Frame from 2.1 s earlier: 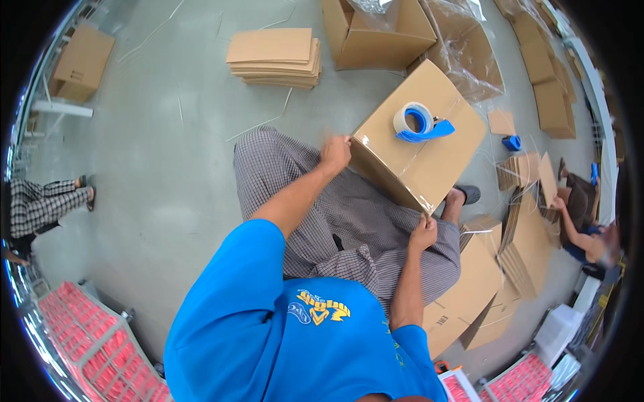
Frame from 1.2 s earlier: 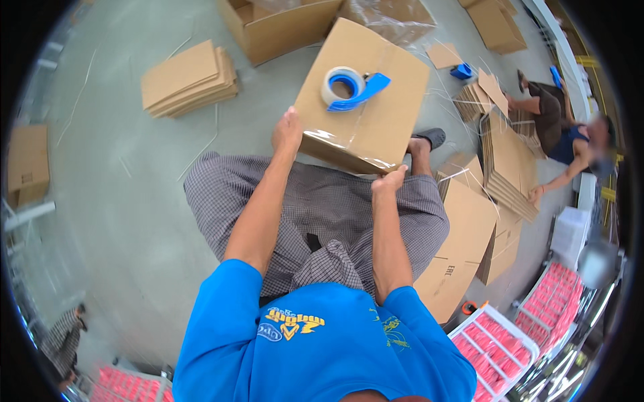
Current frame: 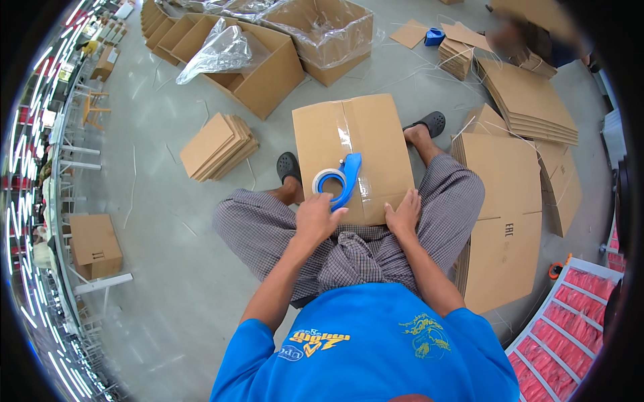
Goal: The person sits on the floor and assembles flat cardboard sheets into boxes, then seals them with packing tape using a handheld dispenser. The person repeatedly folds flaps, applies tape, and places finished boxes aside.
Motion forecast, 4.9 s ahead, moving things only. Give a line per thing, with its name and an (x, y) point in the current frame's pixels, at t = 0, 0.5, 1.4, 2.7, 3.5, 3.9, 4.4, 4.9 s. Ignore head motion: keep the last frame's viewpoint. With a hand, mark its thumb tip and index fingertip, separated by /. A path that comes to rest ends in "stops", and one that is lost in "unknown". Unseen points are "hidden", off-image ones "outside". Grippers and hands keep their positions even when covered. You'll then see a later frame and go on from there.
blue tape dispenser: (338, 182) (325, 161) (246, 109) (246, 124) (257, 136) (337, 173) (339, 181) (339, 181)
left hand: (343, 211)/(329, 199) (320, 204)/(328, 184) (251, 124)/(236, 126) (250, 131)/(239, 134) (268, 144)/(256, 147) (342, 202)/(337, 193) (346, 119)/(341, 100) (348, 109)/(345, 117)
right hand: (389, 205)/(412, 187) (363, 191)/(355, 169) (411, 95)/(413, 95) (386, 105)/(403, 99) (380, 105)/(397, 97) (379, 118)/(385, 106) (350, 117)/(345, 104) (349, 114)/(355, 111)

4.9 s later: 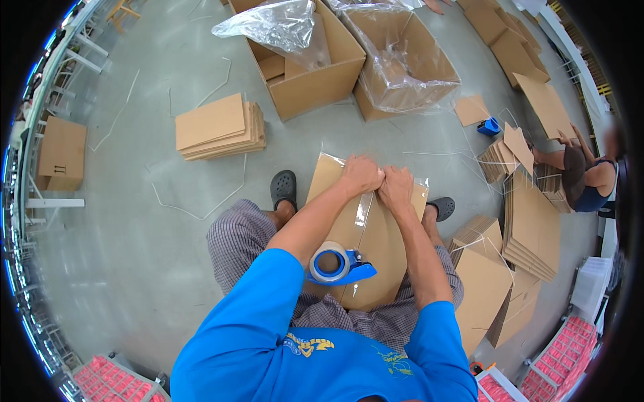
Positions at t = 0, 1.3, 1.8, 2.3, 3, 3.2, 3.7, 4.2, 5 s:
brown cardboard box: (362, 229) (356, 231) (355, 228) (359, 223) (307, 205) (301, 194) (333, 202) (440, 243) (446, 165)
blue tape dispenser: (339, 265) (339, 265) (339, 265) (343, 274) (243, 227) (197, 220) (203, 210) (235, 202) (239, 200)
left hand: (380, 171)/(372, 173) (333, 147)/(336, 149) (319, 152)/(324, 158) (342, 250)/(346, 221) (249, 229)/(238, 220) (209, 229)/(202, 218) (218, 209)/(214, 196) (245, 199)/(241, 181) (251, 202)/(243, 185)
right hand: (378, 175)/(385, 174) (416, 178)/(408, 188) (416, 202)/(401, 203) (409, 248)/(394, 243) (346, 224)/(343, 216) (363, 210)/(373, 208) (384, 243)/(379, 252) (460, 241)/(469, 224) (410, 228)/(419, 228)

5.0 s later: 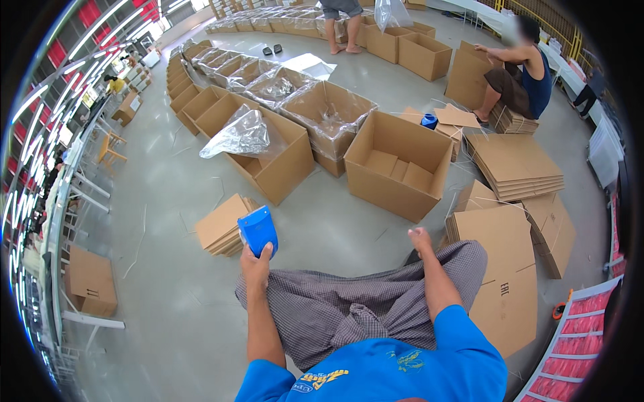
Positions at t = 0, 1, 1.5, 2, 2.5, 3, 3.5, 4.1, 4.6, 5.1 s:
blue tape dispenser: (258, 231) (261, 231) (264, 230) (262, 234) (251, 244) (270, 235) (326, 217) (352, 208) (341, 210) (336, 214)
left hand: (269, 245)/(261, 240) (277, 239)/(272, 229) (281, 239)/(274, 229) (281, 241)/(273, 230) (270, 248)/(263, 239) (281, 246)/(271, 238) (319, 228)/(311, 220) (342, 222)/(337, 218) (332, 225)/(325, 218) (327, 228)/(319, 221)
right hand: (407, 231)/(416, 229) (382, 286)/(387, 280) (379, 285)/(383, 279) (372, 290)/(376, 284) (347, 286)/(350, 279) (396, 246)/(397, 237) (441, 320)/(451, 321) (463, 332)/(458, 334) (479, 330)/(473, 331) (477, 328)/(471, 327)

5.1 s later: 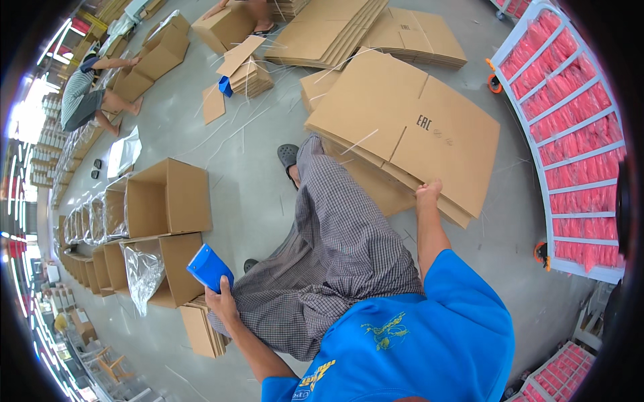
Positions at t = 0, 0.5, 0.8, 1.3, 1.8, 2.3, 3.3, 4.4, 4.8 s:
blue tape dispenser: (210, 268) (208, 266) (209, 265) (194, 290) (258, 283) (248, 283) (209, 276) (249, 272) (231, 292)
brown cardboard box with EAC mark: (408, 128) (417, 104) (389, 66) (262, 153) (270, 219) (248, 244) (245, 232) (247, 271) (247, 272)
left hand: (223, 276)/(218, 275) (223, 274)/(218, 277) (223, 272)/(220, 272) (210, 293)/(194, 300) (288, 292)/(281, 287) (286, 292)/(270, 285) (234, 275)/(231, 273) (268, 265)/(263, 257) (251, 294)/(243, 284)
right hand: (438, 176)/(432, 180) (460, 137)/(454, 137) (460, 119)/(453, 114) (338, 130)/(335, 136) (294, 169)/(298, 176) (298, 170)/(302, 176) (279, 160)/(279, 144) (283, 244)/(265, 237) (272, 263)/(253, 261)

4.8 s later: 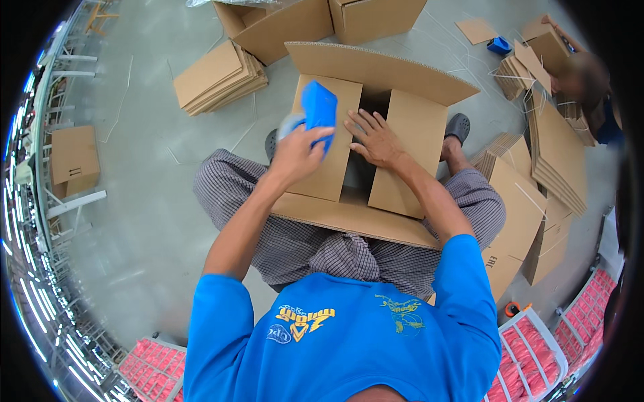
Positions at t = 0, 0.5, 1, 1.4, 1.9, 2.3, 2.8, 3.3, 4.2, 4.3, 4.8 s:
blue tape dispenser: (312, 116) (256, 107) (259, 112) (263, 104) (267, 123) (250, 104) (263, 178) hidden hidden hidden hidden
brown cardboard box with EAC mark: (367, 146) (372, 131) (368, 141) (370, 143) (374, 149) (377, 156) (384, 168) (363, 155) (375, 152) (372, 152) (367, 144)
left hand: (321, 145)/(331, 131) (285, 132)/(286, 114) (280, 113)/(270, 104) (299, 105)/(282, 95) (300, 128)/(286, 116) (246, 128)/(260, 121) (273, 187)/(274, 185) (346, 74)/(336, 81) (421, 82)/(409, 95) (421, 103)/(403, 116) (420, 107)/(411, 110)
right hand: (353, 146)/(347, 121) (362, 143)/(354, 123) (411, 81)/(414, 77) (417, 131)/(424, 121) (443, 134)/(453, 133) (451, 148)/(453, 150) (457, 157)/(456, 158) (441, 151)/(439, 153) (425, 152)/(422, 145) (427, 153)/(424, 146) (430, 144)/(425, 146)

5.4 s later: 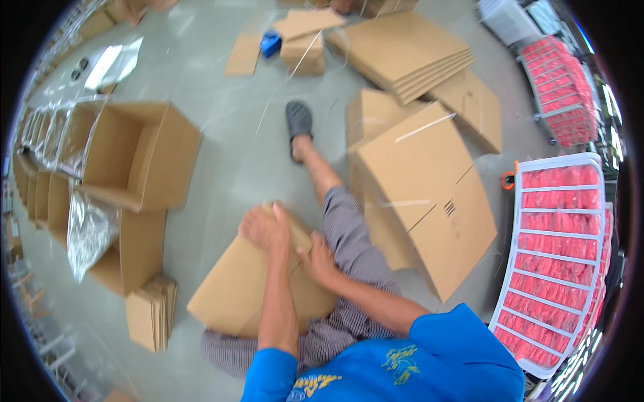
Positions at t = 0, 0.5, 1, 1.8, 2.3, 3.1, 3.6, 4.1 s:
blue tape dispenser: hidden hidden (246, 339) (247, 336) (196, 285) (277, 267) stops
brown cardboard box with EAC mark: (262, 276) (262, 281) (270, 255) (274, 248) (266, 263) (257, 272) (269, 272) (269, 272)
left hand: (274, 206)/(259, 212) (269, 214)/(250, 203) (255, 351)/(256, 349) (250, 336)/(254, 338) (223, 301)/(207, 300) (270, 284)/(271, 265) (275, 276)/(272, 268) (282, 269)/(274, 269)
right hand: (298, 250)/(314, 232) (298, 235)/(307, 230) (316, 202)/(323, 194) (321, 194)/(330, 189) (301, 205)/(310, 205) (293, 224)/(300, 223) (308, 229)/(293, 242) (294, 232)/(289, 241)

